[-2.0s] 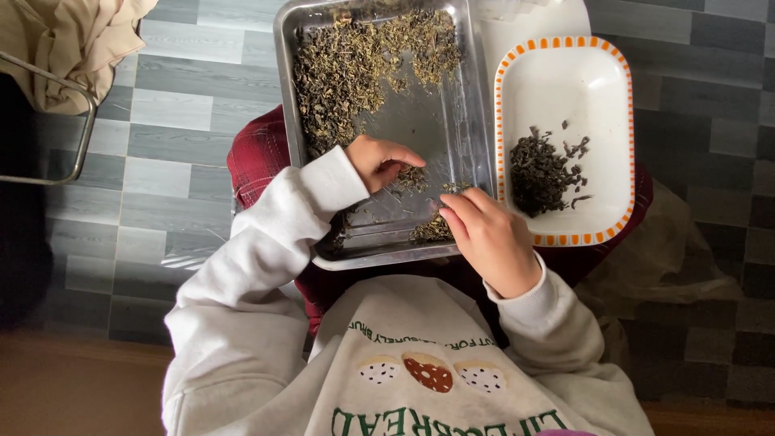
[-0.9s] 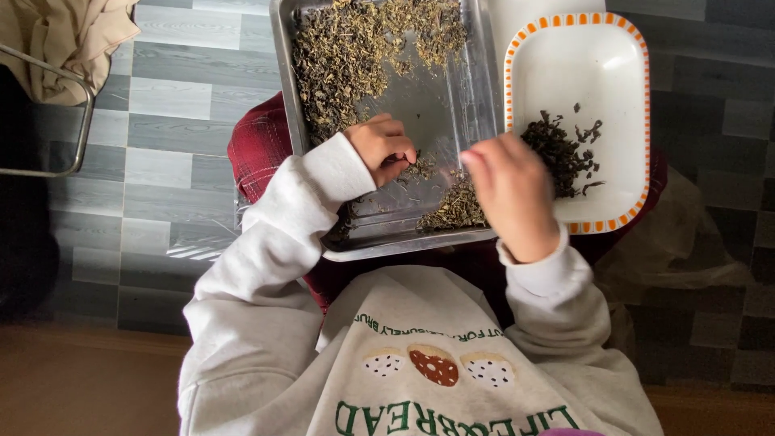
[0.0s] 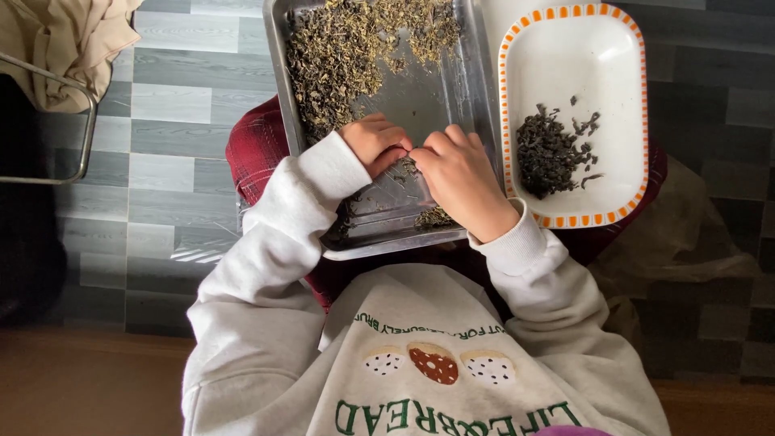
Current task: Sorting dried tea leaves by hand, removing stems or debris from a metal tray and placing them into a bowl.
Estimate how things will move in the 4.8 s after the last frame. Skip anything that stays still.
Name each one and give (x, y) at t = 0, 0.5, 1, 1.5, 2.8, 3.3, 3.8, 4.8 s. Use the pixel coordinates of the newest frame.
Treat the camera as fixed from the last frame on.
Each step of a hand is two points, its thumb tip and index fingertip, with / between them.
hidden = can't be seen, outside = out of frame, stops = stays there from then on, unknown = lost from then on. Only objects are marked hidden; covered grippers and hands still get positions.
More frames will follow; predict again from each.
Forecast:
left hand: (410, 152)/(406, 149) (403, 150)/(397, 143) (405, 154)/(402, 148) (525, 152)/(536, 146) (398, 174)/(394, 174) (399, 154)/(403, 152) (527, 163)/(526, 153) (418, 178)/(421, 164)
right hand: (422, 166)/(417, 161) (419, 163)/(423, 162) (462, 159)/(464, 159) (572, 157)/(577, 152) (418, 176)/(419, 175) (430, 168)/(432, 174) (570, 160)/(573, 156) (550, 122)/(542, 64)

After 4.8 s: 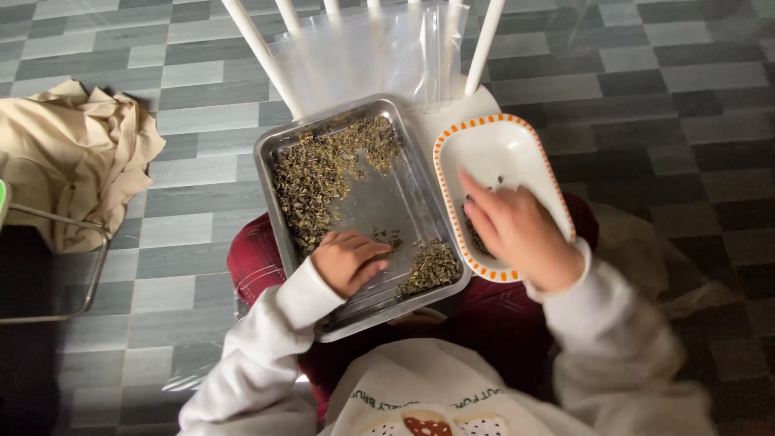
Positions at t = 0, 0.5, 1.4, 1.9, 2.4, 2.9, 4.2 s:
left hand: (387, 261)/(388, 250) (380, 271)/(379, 251) (378, 261)/(380, 251) (364, 250)/(362, 240) (377, 241)/(377, 233) (403, 238)/(394, 237) (440, 231)/(433, 224)
right hand: (471, 204)/(453, 168) (386, 76)/(363, 30) (390, 276)/(387, 261) (404, 245)/(398, 238) (401, 242)/(403, 240) (398, 251)/(405, 244) (539, 243)/(549, 235)

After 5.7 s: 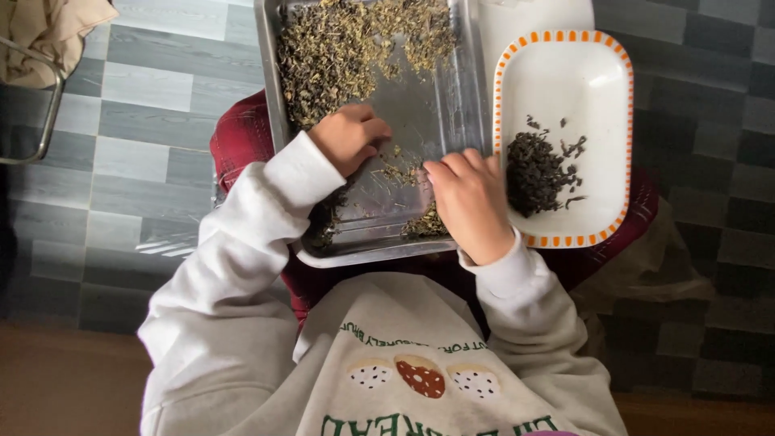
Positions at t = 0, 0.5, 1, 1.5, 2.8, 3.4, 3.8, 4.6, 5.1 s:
small clump of dried tea leaves: (401, 173) (401, 173) (401, 173) (440, 203) hidden hidden hidden hidden hidden
left hand: (375, 155)/(383, 138) (380, 172)/(385, 150) (404, 154)/(405, 122) (441, 249)/(440, 189) (453, 221)/(454, 175) (435, 238)/(443, 194) (386, 163)/(377, 146) (315, 69)/(320, 64) (332, 71)/(333, 60)
right hand: (433, 177)/(430, 169) (432, 174)/(433, 173) (556, 202)/(556, 202) (446, 251)/(454, 237) (450, 248)/(456, 240) stops

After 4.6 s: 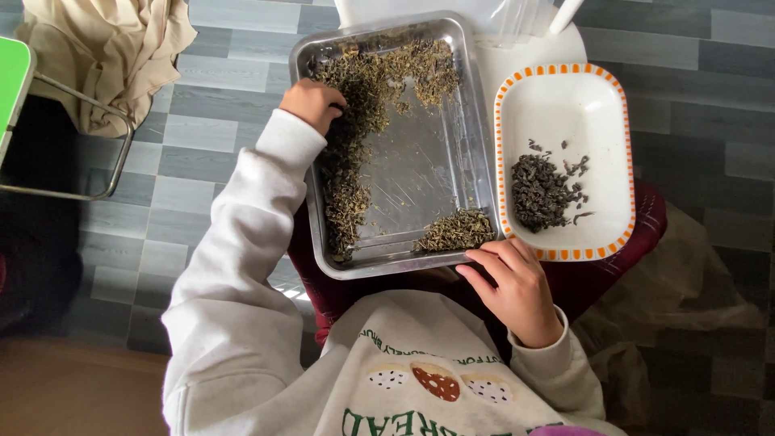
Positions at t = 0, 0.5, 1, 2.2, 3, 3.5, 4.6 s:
dark dried tea leaf: (343, 109) (352, 103) (539, 176) hidden hidden hidden hidden
left hand: (340, 107)/(344, 102) (352, 107)/(353, 97) (537, 182)/(550, 174) (440, 159)/(446, 158) (415, 164)/(424, 148) (411, 172)/(415, 161) (412, 185)/(418, 178)
right hand: (459, 264)/(467, 253) (458, 263)/(467, 252) (458, 263)/(465, 253) (527, 171)/(526, 167) (522, 201)/(517, 201) (483, 206)/(476, 205) (444, 172)/(444, 175)

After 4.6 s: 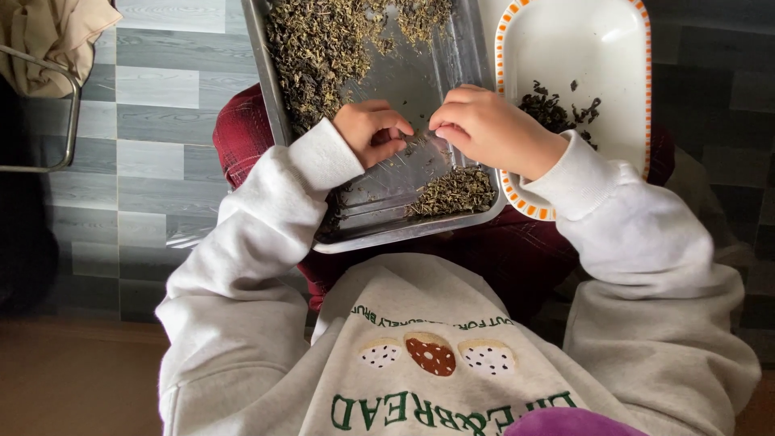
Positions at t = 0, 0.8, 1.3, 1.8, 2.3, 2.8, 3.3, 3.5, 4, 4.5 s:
dark dried tea leaf: (431, 131) (510, 132) (506, 144) hidden hidden hidden hidden hidden hidden hidden
dark dried tea leaf: hidden (434, 119) (434, 119) (434, 119) (434, 119) (432, 117) (549, 122) hidden hidden hidden
left hand: (402, 145)/(408, 135) (411, 149)/(418, 144) (415, 152)/(423, 143) (554, 139)/(567, 124) (426, 92)/(436, 79) (426, 121)/(425, 115) (543, 132)/(551, 115) (555, 140)/(580, 122) (444, 177)/(451, 144) (466, 182)/(469, 138)
right hand: (438, 128)/(438, 132) (519, 134)/(509, 126) (515, 146)/(502, 140) (585, 170)/(570, 167) (588, 207)/(581, 199) (550, 217)/(547, 212) (546, 232)/(543, 228) (539, 239)/(533, 234) (469, 253)/(463, 230) (430, 246)/(422, 224)

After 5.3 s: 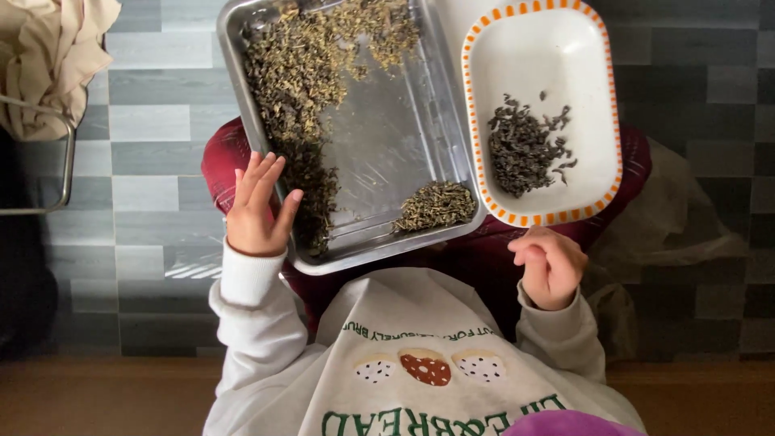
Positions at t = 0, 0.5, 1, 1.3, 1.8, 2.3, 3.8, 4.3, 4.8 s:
pinch of dried tea leaves: hidden hidden hidden hidden (285, 73) (347, 90) (389, 133) stops
left hand: (302, 191)/(284, 161) (264, 193)/(247, 166) (266, 191)/(267, 168) (266, 191)/(269, 169) (266, 192)/(271, 172) (261, 194)/(270, 175) (251, 179)/(247, 164) (380, 164)/(380, 144) (378, 154)/(377, 146)
right hand: (520, 245)/(506, 243) (502, 166)/(503, 160) (335, 128)/(323, 64) (302, 123)/(281, 66) (301, 82)/(293, 77) (349, 91)/(343, 85) (449, 134)/(448, 135) (442, 141)/(442, 143) (401, 169)/(407, 159)

